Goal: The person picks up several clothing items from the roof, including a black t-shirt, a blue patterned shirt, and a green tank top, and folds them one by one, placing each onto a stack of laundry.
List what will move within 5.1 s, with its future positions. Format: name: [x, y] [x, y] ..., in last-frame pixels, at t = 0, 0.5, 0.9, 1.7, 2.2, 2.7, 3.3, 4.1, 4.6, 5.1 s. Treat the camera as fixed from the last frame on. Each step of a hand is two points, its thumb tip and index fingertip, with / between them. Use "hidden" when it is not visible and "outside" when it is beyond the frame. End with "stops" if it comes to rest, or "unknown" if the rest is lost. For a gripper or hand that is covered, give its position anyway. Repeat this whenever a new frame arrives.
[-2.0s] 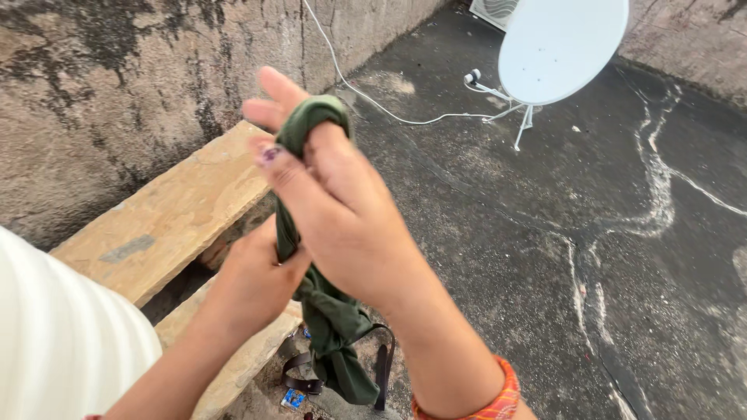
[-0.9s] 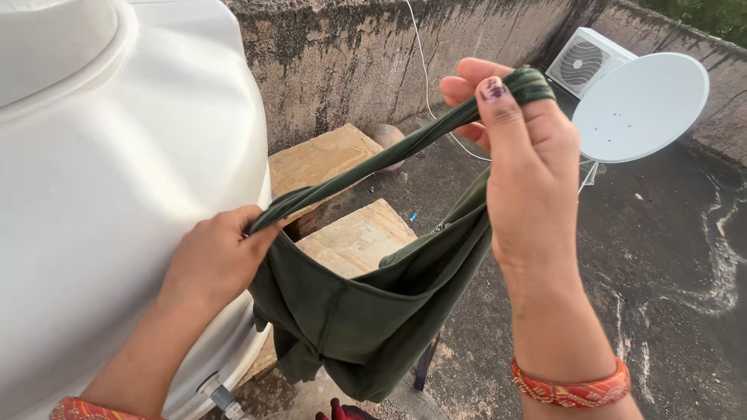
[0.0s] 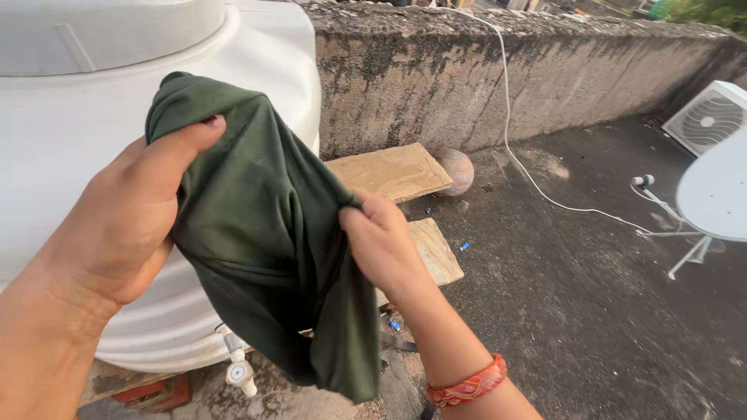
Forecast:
green tank top: [266, 228] [106, 333] outside outside hidden hidden hidden hidden hidden hidden
left hand: [204, 128]/[242, 135] outside outside unknown
right hand: [340, 216]/[321, 207] [215, 282]/[235, 272] outside outside outside unknown

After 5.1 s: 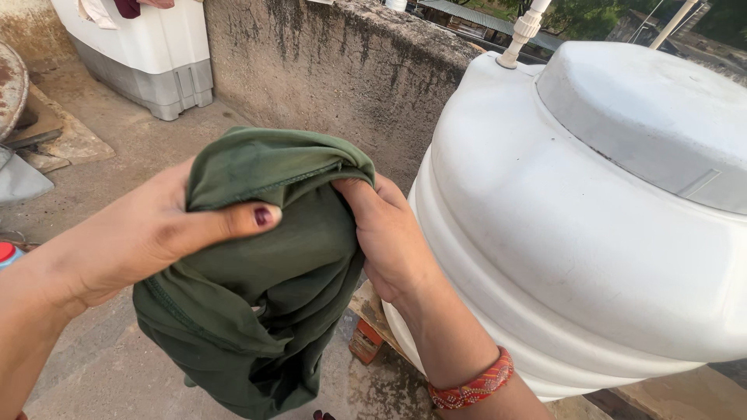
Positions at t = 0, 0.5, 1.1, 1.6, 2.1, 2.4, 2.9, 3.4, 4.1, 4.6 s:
green tank top: [257, 268] [246, 245] [245, 245] [259, 243] [318, 271] [306, 250] [264, 217] [253, 252] [345, 274] [328, 310]
left hand: [262, 211]/[272, 186] [220, 131]/[239, 147] [212, 113]/[284, 135] [223, 134]/[229, 177] [291, 208]/[275, 193] [318, 238]/[269, 152] [167, 99]/[188, 111] [137, 66]/[149, 71] [314, 205]/[320, 154] [304, 160]/[296, 161]
right hand: [344, 176]/[319, 174] [298, 217]/[282, 213] [307, 203]/[321, 166] [359, 171]/[323, 181] [302, 193]/[331, 91] [301, 194]/[322, 103] [291, 249]/[319, 196] [327, 281]/[343, 264] [362, 144]/[335, 143] [311, 227]/[295, 242]

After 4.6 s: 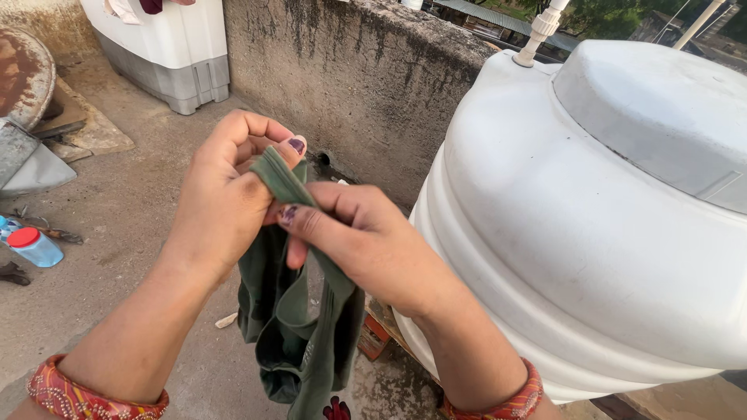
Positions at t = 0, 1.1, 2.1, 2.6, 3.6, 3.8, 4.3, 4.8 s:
green tank top: [306, 297] [302, 228] [188, 210] [30, 188] outside outside outside outside
left hand: [288, 147]/[282, 148] [181, 188]/[179, 170] outside outside outside outside outside outside
right hand: [288, 213]/[274, 228] [433, 116]/[460, 54] [323, 10]/outside outside outside outside outside outside

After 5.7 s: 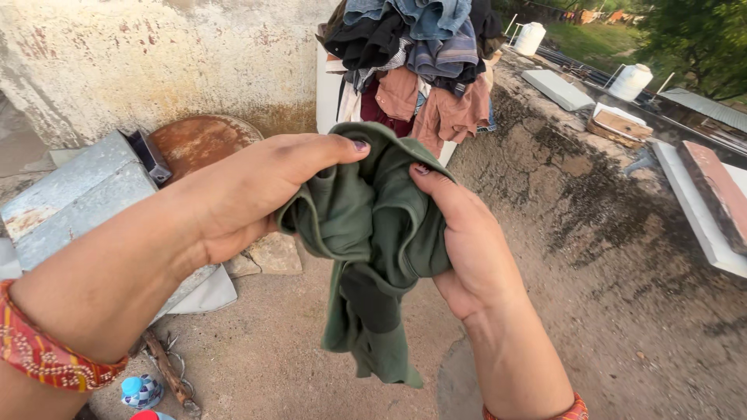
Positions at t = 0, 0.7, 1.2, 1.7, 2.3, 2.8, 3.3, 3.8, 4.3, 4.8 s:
green tank top: [371, 239] [331, 163] [301, 90] [352, 56] [344, 47] [349, 33] outside outside outside outside
left hand: [357, 152]/[368, 175] [339, 69]/[355, 62] outside [341, 39]/[354, 66] outside outside outside outside outside outside
right hand: [419, 173]/[396, 181] [322, 49]/[323, 28] [295, 45]/[293, 57] outside outside outside outside outside outside outside

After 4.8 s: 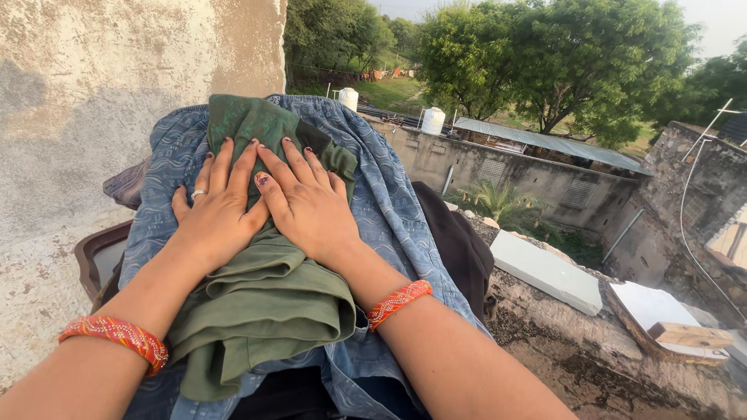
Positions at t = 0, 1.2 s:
left hand: [273, 195]/[253, 146] [169, 372]/[158, 330]
right hand: [265, 184]/[264, 147] [241, 366]/[260, 302]

